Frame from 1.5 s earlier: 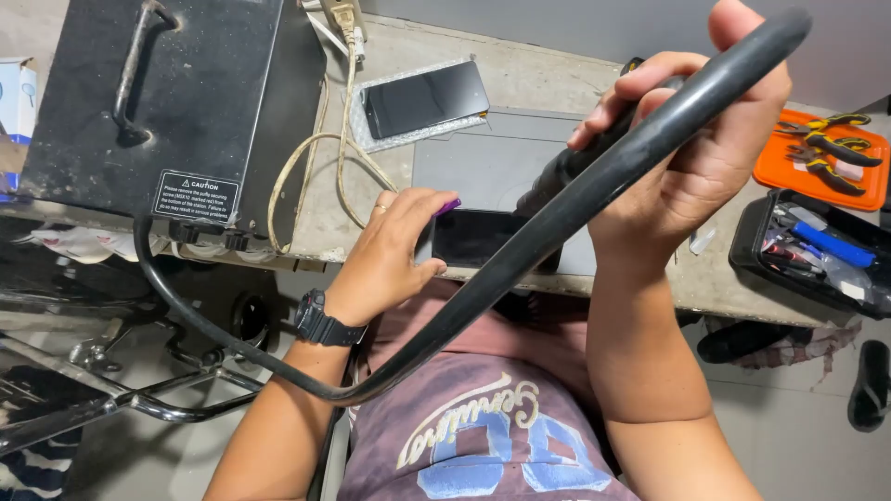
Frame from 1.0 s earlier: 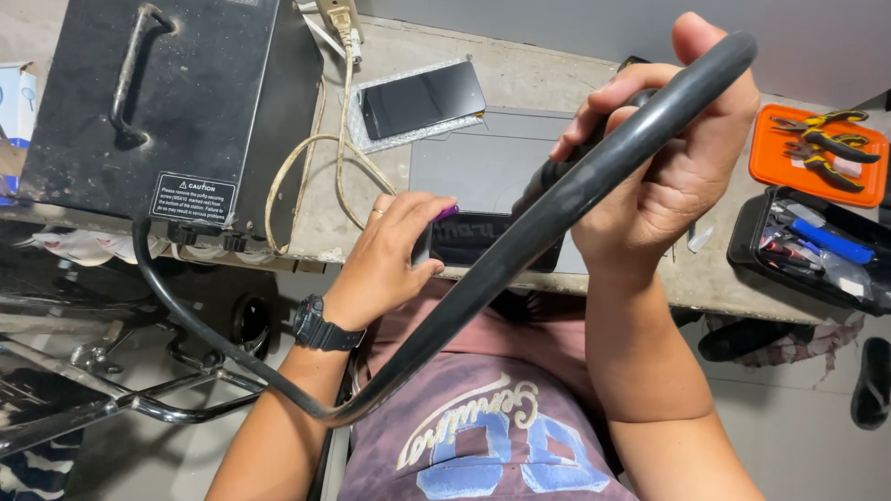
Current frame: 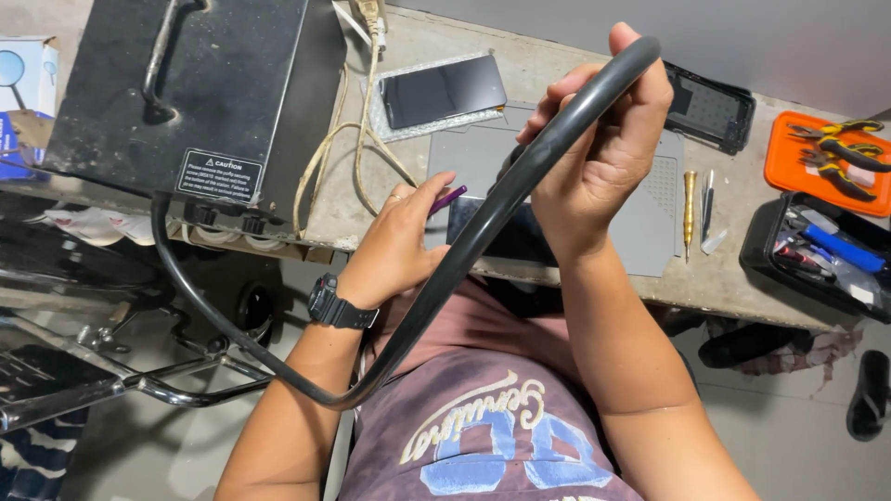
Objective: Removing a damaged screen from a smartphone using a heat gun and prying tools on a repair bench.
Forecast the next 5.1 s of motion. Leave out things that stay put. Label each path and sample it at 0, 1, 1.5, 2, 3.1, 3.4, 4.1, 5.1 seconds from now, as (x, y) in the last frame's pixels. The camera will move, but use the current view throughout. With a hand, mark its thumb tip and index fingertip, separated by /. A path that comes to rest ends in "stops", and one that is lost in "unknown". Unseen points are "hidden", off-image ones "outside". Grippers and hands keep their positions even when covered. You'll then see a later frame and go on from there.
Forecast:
black heat gun wand with hose: (536, 146) (665, 155) (655, 155) (542, 139) (627, 155) (611, 149) (509, 143) (665, 187)
purple-handled prying tool: (445, 200) (440, 199) (440, 202) (400, 184) (402, 188) (403, 190) (396, 176) (398, 185)
left hand: (460, 247)/(453, 176) (451, 252)/(454, 178) (463, 245)/(456, 183) (421, 210)/(435, 178) (418, 208)/(428, 175) (419, 210)/(430, 176) (404, 215)/(425, 195) (413, 203)/(424, 179)
right hand: (587, 98)/(617, 38) (710, 106)/(756, 58) (694, 102)/(726, 55) (558, 86)/(590, 26) (663, 94)/(704, 42) (639, 93)/(675, 41) (523, 91)/(557, 30) (711, 136)/(753, 90)

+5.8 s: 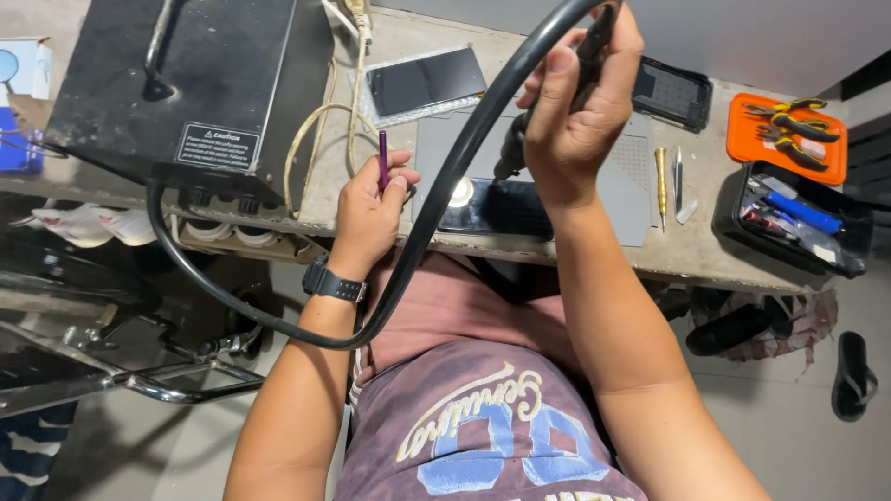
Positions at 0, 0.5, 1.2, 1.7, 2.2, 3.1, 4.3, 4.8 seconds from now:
black heat gun wand with hose: (543, 103) (461, 108) (454, 112) (458, 110) (509, 103) (628, 117) (468, 111) (526, 104)
right hand: (569, 49)/(596, 1) (471, 62)/(494, 5) (464, 66)/(483, 11) (459, 66)/(480, 9) (523, 47)/outside (664, 63)/(696, 21) (478, 68)/(501, 12) (544, 54)/(565, 9)

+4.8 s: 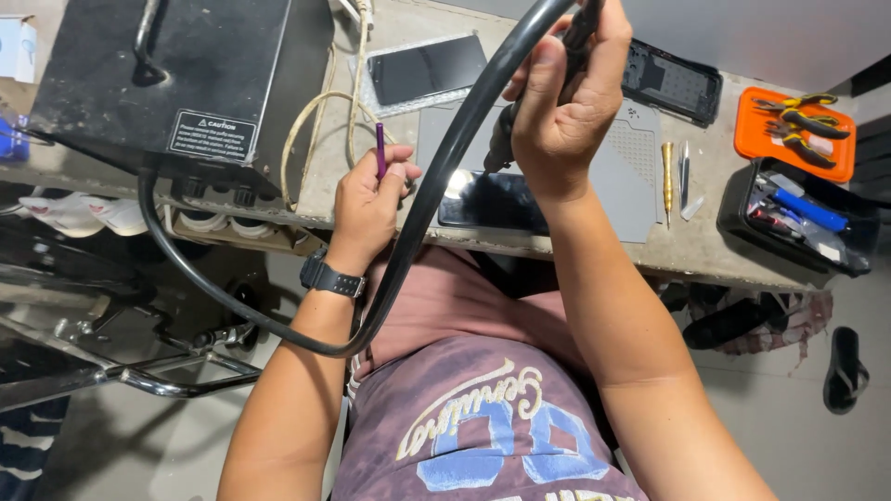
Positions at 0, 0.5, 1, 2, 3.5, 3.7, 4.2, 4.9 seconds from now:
black heat gun wand with hose: (533, 95) (615, 100) (645, 113) (579, 99) (500, 92) (547, 93) (640, 108) (651, 125)
right hand: (553, 42)/outside (653, 45)/(677, 6) (687, 61)/(726, 17) (618, 41)/outside (520, 36)/outside (574, 34)/outside (681, 51)/(706, 13) (690, 80)/(729, 37)

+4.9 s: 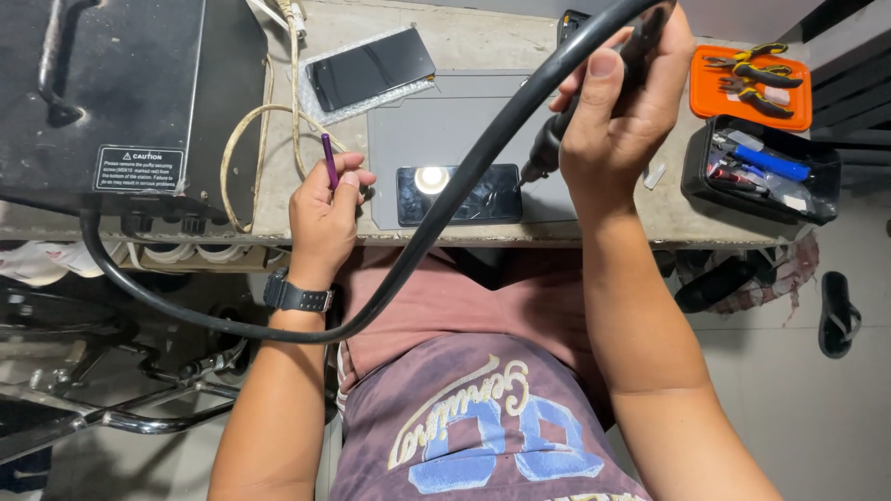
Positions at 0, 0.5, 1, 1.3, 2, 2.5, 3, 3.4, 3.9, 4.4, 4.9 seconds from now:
black heat gun wand with hose: (579, 103) (513, 85) (400, 91) (392, 114) (419, 99) (544, 90) (583, 117) (578, 114) (544, 90) (424, 88) (391, 120)
right hand: (607, 52)/(640, 3) (538, 30)/outside (411, 39)/outside (405, 77)/(415, 9) (432, 46)/outside (573, 30)/outside (613, 64)/(634, 22) (612, 57)/(643, 7) (573, 26)/outside (441, 32)/outside (401, 90)/(407, 21)

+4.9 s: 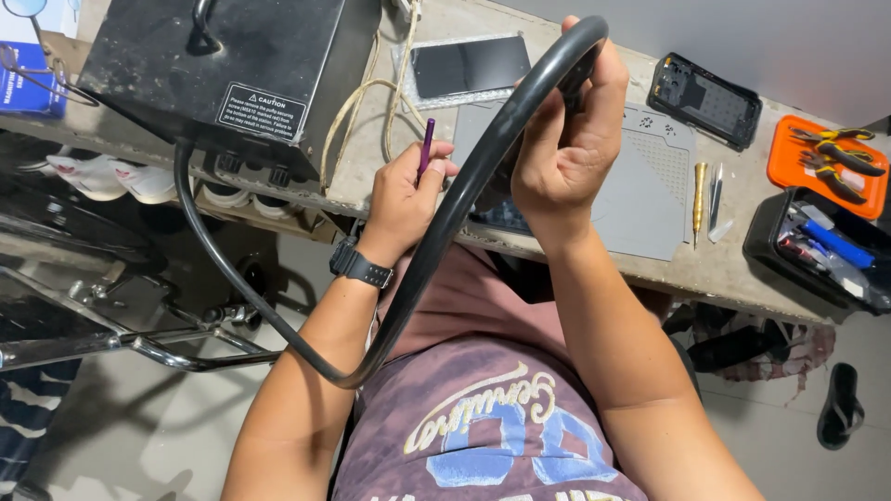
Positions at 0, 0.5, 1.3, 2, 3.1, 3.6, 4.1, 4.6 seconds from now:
black heat gun wand with hose: (529, 118) (541, 90) (702, 118) (708, 171) (691, 121) (575, 99) (527, 112) (539, 109)
right hand: (554, 92)/(575, 28) (577, 40)/outside (760, 70)/(762, 59) (761, 130)/(800, 86) (750, 66)/(782, 29) (619, 44)/outside (556, 67)/(577, 9) (570, 68)/(602, 5)

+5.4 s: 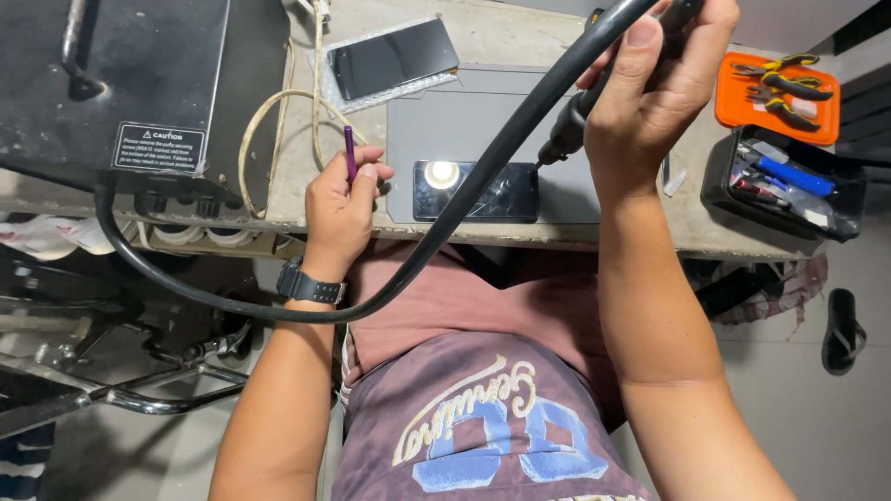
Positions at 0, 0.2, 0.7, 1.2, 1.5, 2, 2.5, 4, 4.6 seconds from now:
black heat gun wand with hose: (601, 86) (610, 94) (609, 108) (604, 108) (611, 96) (598, 102) (521, 92) (604, 105) (610, 105)
right hand: (649, 21)/(649, 17) (653, 29)/(656, 17) (647, 46)/(663, 5) (642, 45)/(662, 1) (649, 39)/(670, 1) (633, 30)/(627, 29) (554, 36)/outside (651, 35)/(646, 30) (655, 45)/(665, 20)

